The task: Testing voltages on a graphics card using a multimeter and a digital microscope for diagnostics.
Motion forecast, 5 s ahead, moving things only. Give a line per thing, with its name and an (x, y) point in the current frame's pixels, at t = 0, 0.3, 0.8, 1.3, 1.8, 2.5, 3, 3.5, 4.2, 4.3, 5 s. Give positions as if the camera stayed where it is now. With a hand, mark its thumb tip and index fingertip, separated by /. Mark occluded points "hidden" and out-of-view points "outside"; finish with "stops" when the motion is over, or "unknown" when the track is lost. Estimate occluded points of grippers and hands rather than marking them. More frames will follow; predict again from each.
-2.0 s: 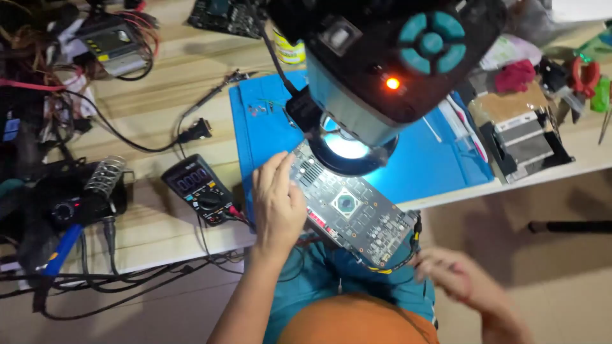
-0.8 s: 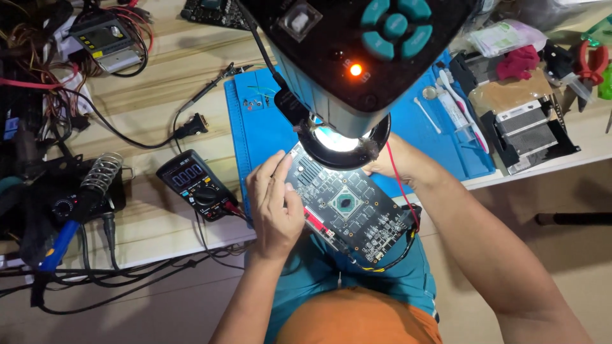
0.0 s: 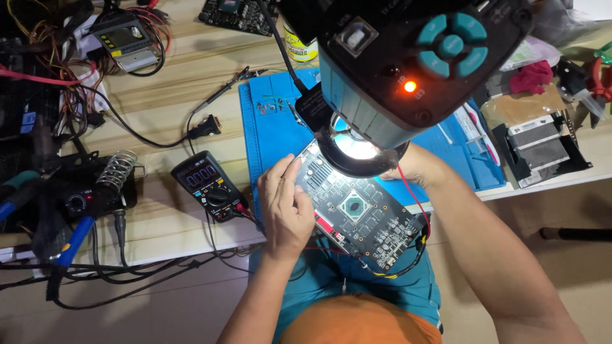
red multimeter probe: (399, 170) (401, 170) (393, 172) (379, 147) (381, 145) (380, 145) (380, 146) (382, 148) stops
left hand: (294, 184)/(300, 158) (291, 186)/(299, 159) (293, 186)/(295, 161) (302, 186)/(288, 160) (300, 186)/(282, 159) (307, 185)/(281, 153) (306, 181)/(276, 153) stops
right hand: (378, 166)/(380, 170) (383, 165)/(384, 168) (378, 167)/(378, 170) (374, 169)/(373, 173) (371, 169)/(370, 173) (369, 171)/(368, 173) (366, 169)/(364, 171) (363, 170)/(362, 172) (365, 169)/(365, 171) stops

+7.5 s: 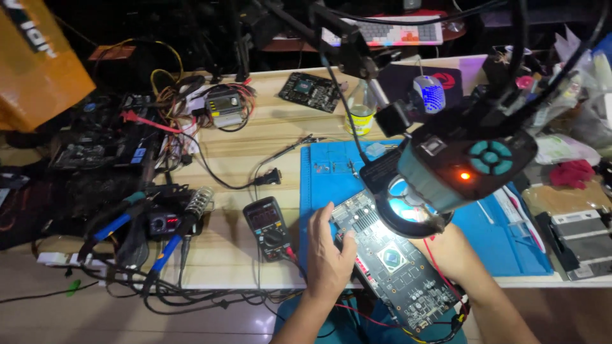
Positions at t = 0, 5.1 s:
red multimeter probe: (419, 216) (460, 210)
large bare graphics card: (395, 262) (382, 286)
left hand: (347, 231)/(330, 205) (318, 302)/(300, 290)
right hand: (405, 235)/(410, 239) (411, 97)/(413, 77)

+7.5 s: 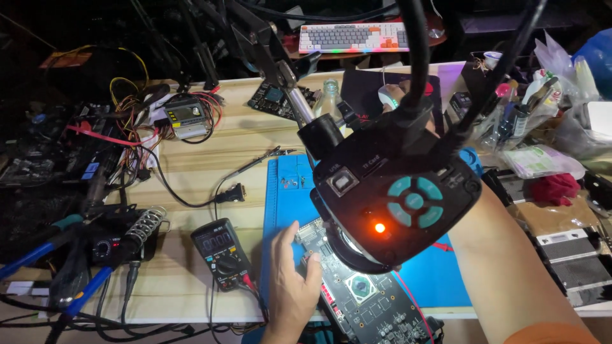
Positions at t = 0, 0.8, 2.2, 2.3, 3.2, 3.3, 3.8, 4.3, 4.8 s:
large bare graphics card: (364, 289) (369, 299) stops
left hand: (315, 255)/(294, 224) (308, 252)/(296, 232) (307, 254)/(300, 236) (307, 252)/(296, 231) (301, 260)/(305, 253) (301, 261)/(305, 248) (301, 258)/(300, 242) (306, 256)/(300, 237) (308, 254)/(290, 230)
right hand: (381, 69)/(395, 73) (390, 108)/(390, 87) stops

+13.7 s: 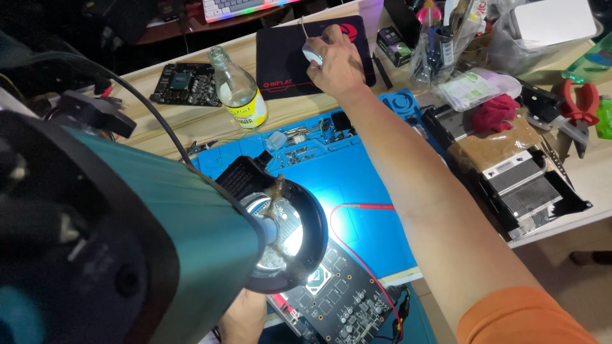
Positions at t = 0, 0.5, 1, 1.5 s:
large bare graphics card: hidden hidden (328, 289) (322, 278)
right hand: (315, 64)/(309, 40) (315, 64)/(309, 31) (318, 65)/(318, 28) (316, 65)/(319, 29)

